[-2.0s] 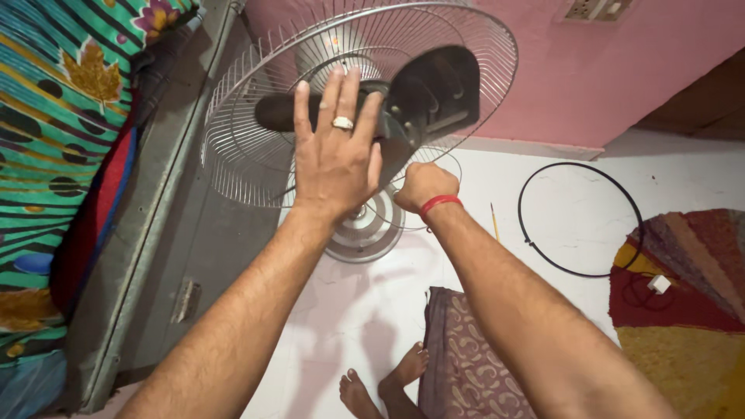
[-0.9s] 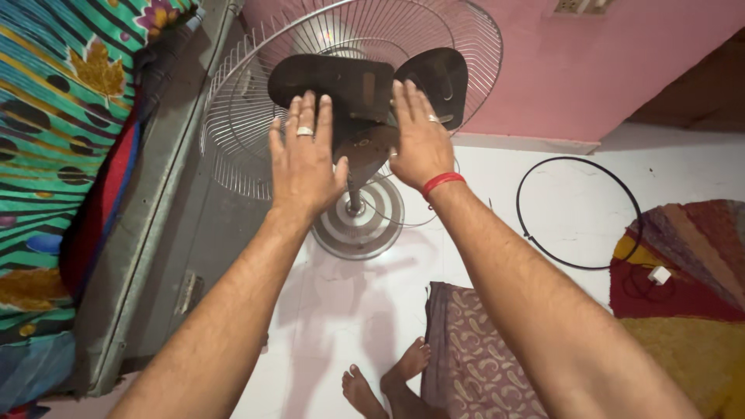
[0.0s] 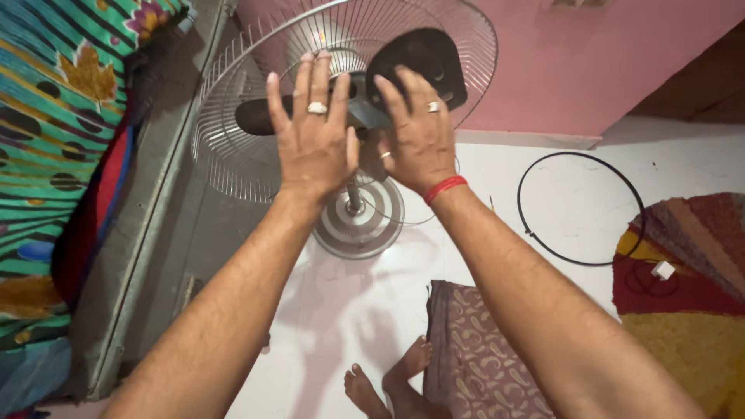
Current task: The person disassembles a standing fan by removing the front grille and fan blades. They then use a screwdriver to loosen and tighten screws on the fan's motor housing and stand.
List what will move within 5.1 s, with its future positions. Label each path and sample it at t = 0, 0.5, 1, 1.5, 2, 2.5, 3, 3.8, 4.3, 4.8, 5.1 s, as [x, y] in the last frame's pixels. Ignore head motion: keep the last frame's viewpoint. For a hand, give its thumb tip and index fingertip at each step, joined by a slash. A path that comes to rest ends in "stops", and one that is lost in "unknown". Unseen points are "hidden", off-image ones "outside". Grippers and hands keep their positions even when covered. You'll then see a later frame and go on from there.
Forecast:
black fan blades: [370, 107] [361, 101] [347, 100] [380, 99] [376, 94] [370, 88] [368, 94] [368, 100] [369, 100] [372, 83] [372, 83]
left hand: [353, 131]/[342, 75] [326, 145]/[294, 82] [373, 172]/[387, 130] [356, 151]/[357, 72] [343, 118]/[307, 66] [345, 123]/[316, 72] [347, 106]/[273, 73] [354, 127]/[336, 92] [338, 95]/[259, 68] [342, 76]/[319, 32] [320, 6]/outside
right hand: [382, 137]/[379, 76] [408, 177]/[421, 147] [419, 130]/[396, 52] [437, 119]/[444, 59] [417, 137]/[396, 76] [406, 96]/[380, 37] [427, 99]/[426, 47] [402, 120]/[380, 57] [431, 131]/[421, 104] [412, 25]/outside outside

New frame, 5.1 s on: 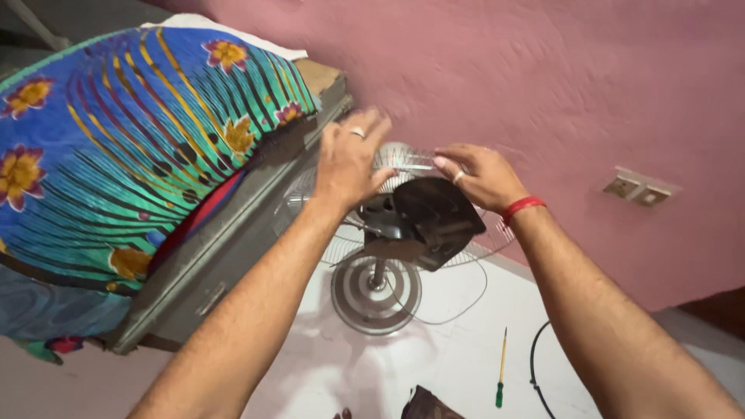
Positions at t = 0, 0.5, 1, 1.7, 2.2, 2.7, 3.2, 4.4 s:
standing fan with wire guard: [393, 207] [417, 208] [412, 215] [384, 242] [397, 243] [395, 237] [397, 227] [467, 303]
left hand: [392, 171]/[386, 122] [399, 194]/[412, 157] [374, 195]/[398, 164] [403, 215]/[367, 183] [404, 180]/[390, 187] [404, 183]/[397, 185] [396, 186]/[392, 188] [546, 340]/[538, 332]
right hand: [441, 154]/[442, 144] [429, 147]/[437, 164] [423, 160]/[416, 181] [394, 190]/[383, 194] [387, 180]/[373, 179] [391, 210]/[391, 210] [404, 163]/[400, 164] [552, 378]/[545, 379]

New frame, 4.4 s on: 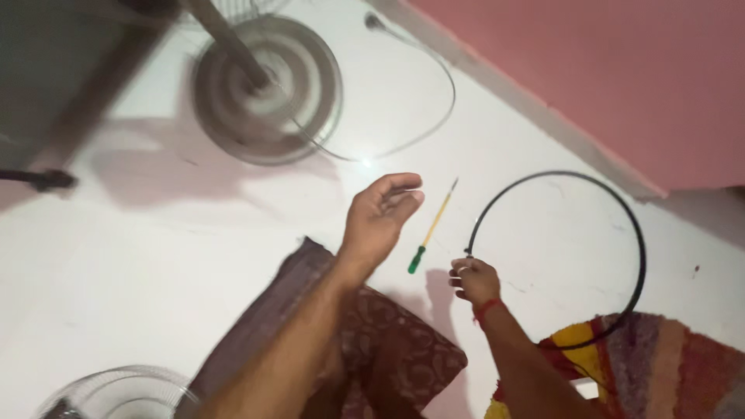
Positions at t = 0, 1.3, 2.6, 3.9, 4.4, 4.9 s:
standing fan with wire guard: [258, 81] [258, 81] outside outside outside outside
yellow screwdriver shaft: [439, 213] outside hidden hidden hidden hidden
green screwdriver handle: [416, 260] [445, 167] hidden hidden hidden hidden
right hand: [464, 263]/[454, 262] [413, 99]/[431, 87] unknown

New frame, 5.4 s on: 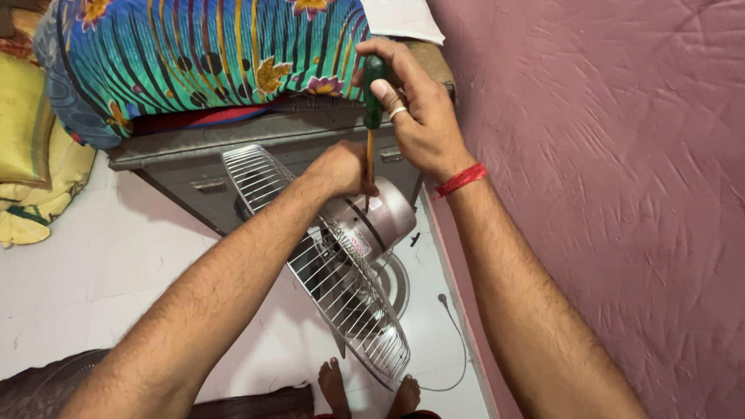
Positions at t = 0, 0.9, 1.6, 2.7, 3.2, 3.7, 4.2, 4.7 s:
green screwdriver handle: [374, 90] [367, 90] [359, 98] [363, 103] [362, 103] [366, 102] [352, 92] [353, 97]
right hand: [374, 84]/[362, 48] [368, 89]/[352, 51] [365, 99]/[339, 63] [368, 102]/[347, 70] [366, 101]/[348, 68] [367, 100]/[352, 64] [343, 103]/[342, 67] [336, 100]/[335, 63]

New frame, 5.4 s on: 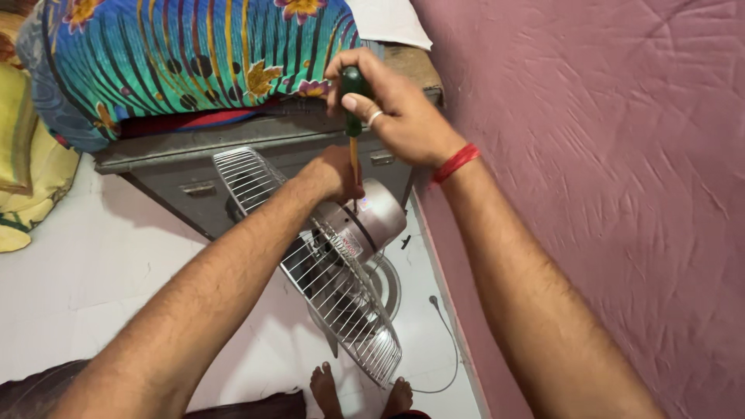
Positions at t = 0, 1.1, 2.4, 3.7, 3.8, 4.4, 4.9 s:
standing fan with wire guard: [333, 249] [298, 273] stops
yellow screwdriver shaft: [355, 170] [399, 122] outside outside outside outside outside
green screwdriver handle: [352, 99] [454, 40] [207, 237] [191, 280] [191, 275] [202, 270] [223, 288]
left hand: [359, 193]/[355, 190] [411, 125]/[401, 83] unknown
right hand: [344, 102]/[330, 74] outside/[446, 48] [257, 194]/[182, 184] [191, 254]/[158, 251] [191, 248]/[161, 246] [197, 237]/[179, 247] [211, 259]/[193, 274]

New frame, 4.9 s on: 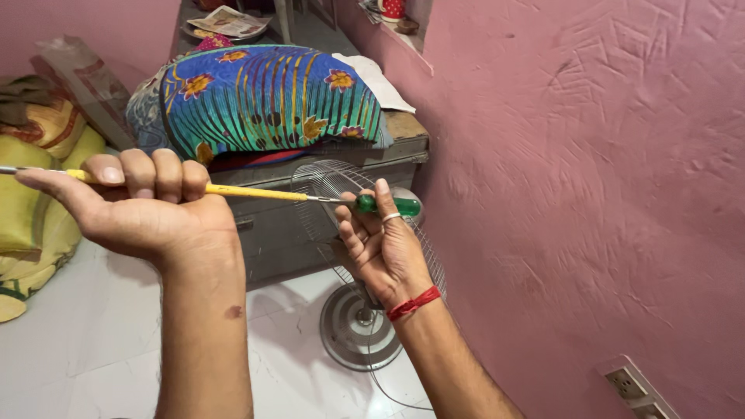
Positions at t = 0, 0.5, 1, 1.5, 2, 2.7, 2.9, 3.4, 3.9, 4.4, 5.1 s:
standing fan with wire guard: [367, 239] [367, 239] [367, 239] [367, 239] [367, 239] [367, 239] [367, 239] [390, 241] stops
yellow screwdriver shaft: [186, 186] [192, 189] [199, 191] [228, 190] [256, 193] [441, 167] [471, 140] [422, 182] stops
green screwdriver handle: [389, 205] [398, 213] [399, 214] [397, 212] [401, 218] [561, 120] [572, 47] [444, 130] [444, 133] [440, 134] [436, 129]
left hand: outside/[116, 191] [60, 185]/[150, 193] [76, 189]/[162, 196] [121, 183]/[195, 186] [160, 175]/[223, 183] [404, 173]/[424, 195] [409, 157]/[406, 151] [421, 193]/[420, 193] [416, 191]/[418, 200] [416, 191]/[418, 198] [413, 199]/[414, 199]
right hand: [385, 187]/[369, 201] [399, 191]/[380, 208] [397, 193]/[377, 208] [392, 194]/[375, 202] [392, 204]/[377, 196] [540, 104]/[518, 115] [570, 58]/[531, 74] [457, 119]/[430, 144] [458, 124]/[432, 148] [452, 125]/[428, 149] [450, 110]/[426, 143]

